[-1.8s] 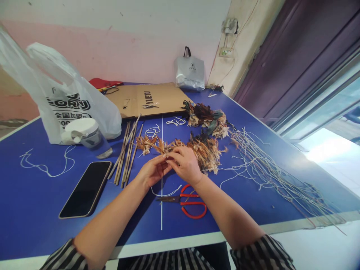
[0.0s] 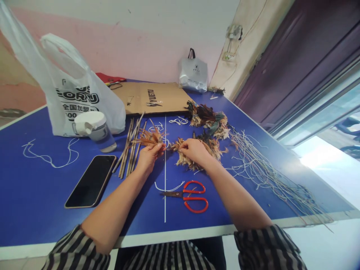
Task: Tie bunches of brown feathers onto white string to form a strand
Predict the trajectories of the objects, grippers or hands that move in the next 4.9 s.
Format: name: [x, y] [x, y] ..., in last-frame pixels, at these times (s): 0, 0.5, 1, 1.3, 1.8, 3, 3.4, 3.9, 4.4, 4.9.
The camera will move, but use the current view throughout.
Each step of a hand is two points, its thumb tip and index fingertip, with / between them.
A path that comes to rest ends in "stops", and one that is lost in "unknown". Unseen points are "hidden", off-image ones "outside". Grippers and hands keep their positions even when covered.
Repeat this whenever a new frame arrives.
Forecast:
small bunch of brown feathers: [156, 140] [164, 145] [167, 146] [175, 145] [175, 147] [176, 151] [175, 153] [174, 148] [176, 148] [178, 148]
left hand: [163, 145]/[163, 144] [172, 152]/[173, 152] [173, 154]/[174, 154] [179, 153]/[181, 152] [177, 155]/[179, 154] [180, 160]/[183, 160] [183, 164]/[183, 161] [181, 158]/[182, 156] stops
right hand: [183, 150]/[181, 152] [186, 157]/[188, 158] [191, 156]/[192, 162] [192, 155]/[193, 161] [192, 154]/[193, 158] [187, 157]/[182, 153] [186, 159]/[181, 156] [186, 157]/[182, 156] [184, 157]/[180, 156] [187, 153]/[186, 154]

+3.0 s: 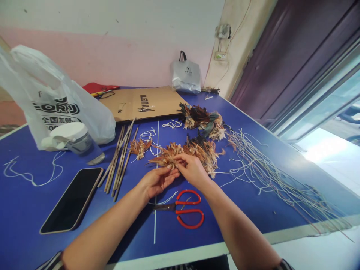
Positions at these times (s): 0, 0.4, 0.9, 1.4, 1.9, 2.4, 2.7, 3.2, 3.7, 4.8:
left hand: [171, 168]/[174, 167] [174, 172]/[175, 168] [172, 166]/[173, 163] [171, 165]/[172, 163] [171, 165]/[172, 165] [171, 165]/[172, 165] [167, 163]/[168, 162] [169, 169]/[169, 166] [163, 164]/[163, 161] [165, 165]/[166, 163]
right hand: [177, 164]/[173, 159] [176, 166]/[170, 163] [176, 164]/[172, 164] [174, 165]/[170, 164] [176, 161]/[176, 161] [174, 166]/[171, 168] [180, 157]/[177, 152] [176, 160]/[176, 161] [186, 154]/[188, 153] [187, 150]/[187, 150]

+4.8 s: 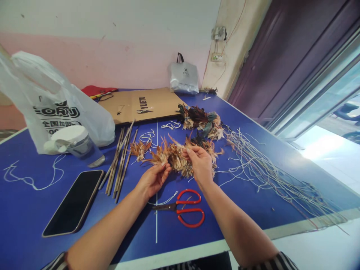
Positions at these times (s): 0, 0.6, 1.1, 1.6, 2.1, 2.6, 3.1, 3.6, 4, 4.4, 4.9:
small bunch of brown feathers: [160, 156] [164, 154] [167, 154] [166, 154] [172, 156] [176, 155] [172, 158] [168, 156] [167, 156] [151, 149] [152, 161]
short white string: [164, 203] [164, 203] [164, 203] [164, 203] [164, 203] [164, 203] [164, 203] [164, 203] [164, 203] [160, 203] [162, 188]
short white string: hidden hidden hidden hidden hidden hidden hidden hidden hidden [166, 201] [165, 187]
left hand: [165, 165]/[167, 163] [168, 165]/[169, 162] [171, 166]/[172, 165] [173, 167]/[175, 164] [175, 170]/[174, 174] [175, 172]/[178, 170] [176, 176]/[177, 180] [170, 166]/[174, 166] [169, 165]/[172, 165] [155, 160]/[157, 162] [156, 175]/[160, 173]
right hand: [187, 150]/[187, 151] [171, 163]/[171, 164] [174, 158]/[171, 160] [171, 161]/[167, 160] [171, 167]/[173, 169] [173, 166]/[170, 163] [171, 170]/[170, 170] [169, 172]/[171, 156] [169, 172]/[172, 157] [174, 195]/[173, 198] [174, 187]/[171, 188]

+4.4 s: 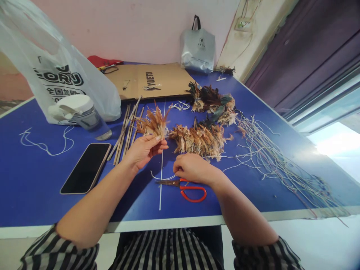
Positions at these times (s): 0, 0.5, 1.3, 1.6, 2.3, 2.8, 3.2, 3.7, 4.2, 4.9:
small bunch of brown feathers: [158, 126] [159, 139] [161, 141] [160, 140] [157, 139] [161, 142] [157, 136] [163, 142] [167, 145] [166, 163]
short white string: [165, 178] [168, 165] [168, 161] [169, 161] [159, 168] [176, 178] stops
short white string: [170, 177] [170, 164] [175, 160] [172, 160] [174, 146] [172, 150] [170, 149] [169, 153] stops
left hand: [162, 138]/[164, 140] [162, 153]/[166, 151] [163, 154]/[164, 155] [162, 154]/[163, 155] [159, 153]/[161, 153] [160, 156]/[162, 157] [162, 151]/[166, 148] [165, 156]/[168, 156] [167, 158]/[166, 162] [167, 166]/[166, 171]
right hand: [179, 172]/[177, 176] [179, 165]/[176, 166] [184, 155]/[181, 152] [175, 161]/[172, 157] [191, 145]/[190, 148] [180, 150]/[180, 152] [176, 150]/[175, 152] [175, 152]/[174, 154] [178, 150]/[175, 150] [167, 159]/[170, 161]

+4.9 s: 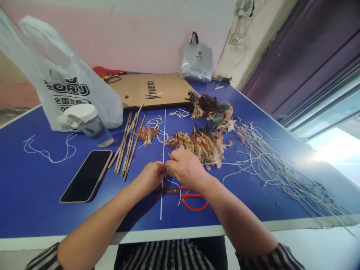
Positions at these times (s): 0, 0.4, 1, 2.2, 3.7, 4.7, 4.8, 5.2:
small bunch of brown feathers: [168, 170] [171, 146] [172, 148] [162, 144] [174, 148] [172, 154] stops
short white string: [170, 160] [169, 161] [164, 158] [163, 157] [169, 159] [169, 163] stops
left hand: [168, 173]/[168, 178] [168, 161]/[167, 165] [165, 161]/[169, 162] [164, 159]/[165, 156] [168, 167]/[174, 164] [162, 169]/[172, 166] [159, 166]/[170, 164] [168, 168]/[173, 170]
right hand: [169, 165]/[171, 168] [174, 161]/[172, 162] [169, 164]/[168, 167] [168, 160]/[166, 164] [170, 156]/[175, 160] [169, 162]/[175, 162] stops

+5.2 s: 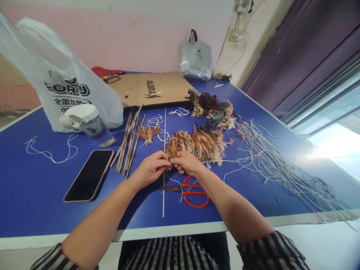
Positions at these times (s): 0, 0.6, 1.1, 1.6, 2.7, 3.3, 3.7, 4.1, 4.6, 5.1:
small bunch of brown feathers: [172, 153] [167, 156] [166, 154] [167, 154] [168, 154] [167, 160] [167, 164] stops
left hand: [169, 167]/[175, 168] [174, 162]/[169, 162] [175, 165]/[172, 163] [171, 162]/[168, 162] [171, 161]/[168, 161] [170, 164]/[168, 163] [170, 162]/[172, 165] [169, 161]/[171, 163] [170, 163]/[173, 164] [166, 161]/[168, 162]
right hand: [169, 162]/[176, 161] [172, 158]/[174, 152] [167, 159]/[166, 157] [175, 159]/[169, 157] [173, 161]/[171, 161] [173, 159]/[169, 155] [174, 162]/[168, 160] [172, 163]/[167, 161] [174, 162]/[167, 163] [173, 162]/[168, 160]

